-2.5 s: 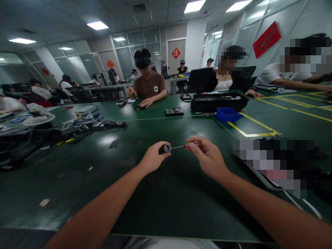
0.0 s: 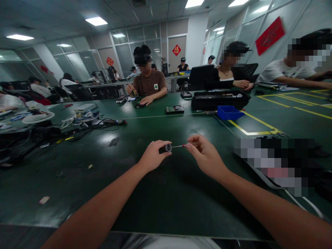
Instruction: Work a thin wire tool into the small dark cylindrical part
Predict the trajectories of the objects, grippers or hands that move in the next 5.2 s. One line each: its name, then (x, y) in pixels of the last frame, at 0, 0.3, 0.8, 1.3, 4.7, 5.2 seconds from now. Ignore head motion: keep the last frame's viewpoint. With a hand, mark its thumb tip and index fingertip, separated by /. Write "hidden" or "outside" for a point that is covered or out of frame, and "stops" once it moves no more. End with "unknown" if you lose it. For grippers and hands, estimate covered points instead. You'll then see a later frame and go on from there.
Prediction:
thin red-handled screwdriver: (184, 146) (188, 142) (191, 138) (192, 138) (189, 140) (189, 140)
small dark cylindrical part: (165, 148) (167, 148) (168, 150) (193, 168) hidden hidden
left hand: (170, 153)/(172, 143) (171, 153)/(174, 143) (171, 155)/(174, 146) (199, 175)/(195, 167) unknown
right hand: (186, 144)/(186, 141) (194, 135)/(191, 140) (200, 132)/(198, 135) (200, 131)/(198, 134) (196, 132)/(194, 136) (196, 132)/(193, 136)

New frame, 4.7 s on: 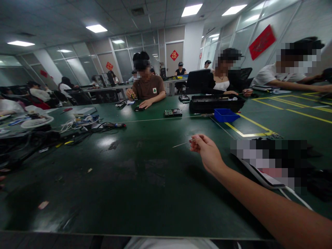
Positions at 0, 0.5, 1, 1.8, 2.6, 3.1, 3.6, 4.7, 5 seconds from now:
thin red-handled screwdriver: (187, 142) (187, 143) (186, 144) (184, 152) (183, 145) (184, 145) (183, 148) (186, 146) (186, 144)
right hand: (194, 135)/(192, 138) (193, 135)/(191, 138) (191, 136)/(189, 140) (184, 142)/(184, 148) (188, 141)/(185, 142) (189, 141)/(186, 142) (186, 146)/(182, 146) (191, 138)/(190, 143) (192, 137)/(190, 141)

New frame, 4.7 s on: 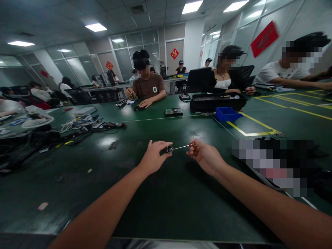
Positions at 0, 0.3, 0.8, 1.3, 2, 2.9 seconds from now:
small dark cylindrical part: (167, 150) (166, 151) (167, 153) (164, 149) (171, 157) (151, 140)
left hand: (170, 154)/(173, 145) (169, 155)/(172, 146) (168, 157)/(174, 149) (167, 153)/(170, 143) (178, 161)/(174, 157) (153, 135)/(154, 135)

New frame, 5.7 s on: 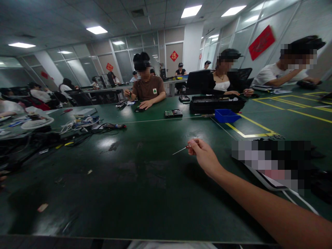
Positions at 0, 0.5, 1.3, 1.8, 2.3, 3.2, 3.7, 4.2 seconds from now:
thin red-handled screwdriver: (185, 148) (185, 148) (185, 148) (183, 156) (182, 147) (182, 152) (182, 152) (186, 147)
small dark cylindrical part: hidden hidden (86, 137) (165, 147) (163, 152) (164, 153) stops
right hand: (190, 141)/(187, 145) (190, 140)/(187, 145) (188, 141)/(186, 146) (183, 146)/(185, 153) (187, 143)/(184, 143) (184, 148)/(182, 151) (186, 146)/(182, 151) (192, 139)/(190, 144)

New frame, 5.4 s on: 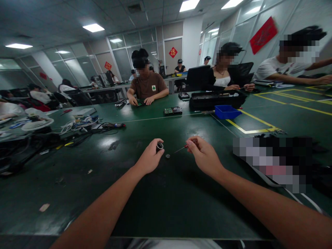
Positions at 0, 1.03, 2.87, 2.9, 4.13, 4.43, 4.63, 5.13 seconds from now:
thin red-handled screwdriver: (185, 147) (184, 147) (184, 147) (184, 147) (184, 147) (183, 148) (183, 149) (184, 156)
small dark cylindrical part: (159, 147) (139, 139) hidden hidden hidden hidden hidden hidden
small dark cylindrical part: hidden hidden hidden hidden hidden hidden (69, 141) (163, 144)
left hand: (163, 149)/(163, 142) (142, 132)/(143, 130) unknown
right hand: (188, 141)/(186, 144) (188, 141)/(185, 145) (187, 141)/(185, 145) (187, 141)/(185, 145) (186, 141)/(184, 145) (186, 141)/(184, 145) (185, 141)/(184, 146) (181, 145)/(185, 152)

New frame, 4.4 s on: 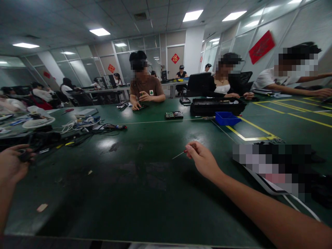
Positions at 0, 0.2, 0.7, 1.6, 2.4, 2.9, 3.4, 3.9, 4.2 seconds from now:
thin red-handled screwdriver: (184, 152) (184, 153) (185, 160) (184, 149) (181, 153) (181, 153) (182, 154) (185, 148) (186, 148)
small dark cylindrical part: hidden (71, 141) (164, 148) (165, 153) stops
right hand: (187, 145)/(185, 150) (186, 146)/(185, 150) (182, 150)/(185, 157) (189, 146)/(185, 145) (183, 148)/(190, 159) (183, 152)/(180, 153) (184, 152)/(180, 150) (192, 141)/(189, 145) (192, 141)/(190, 145)

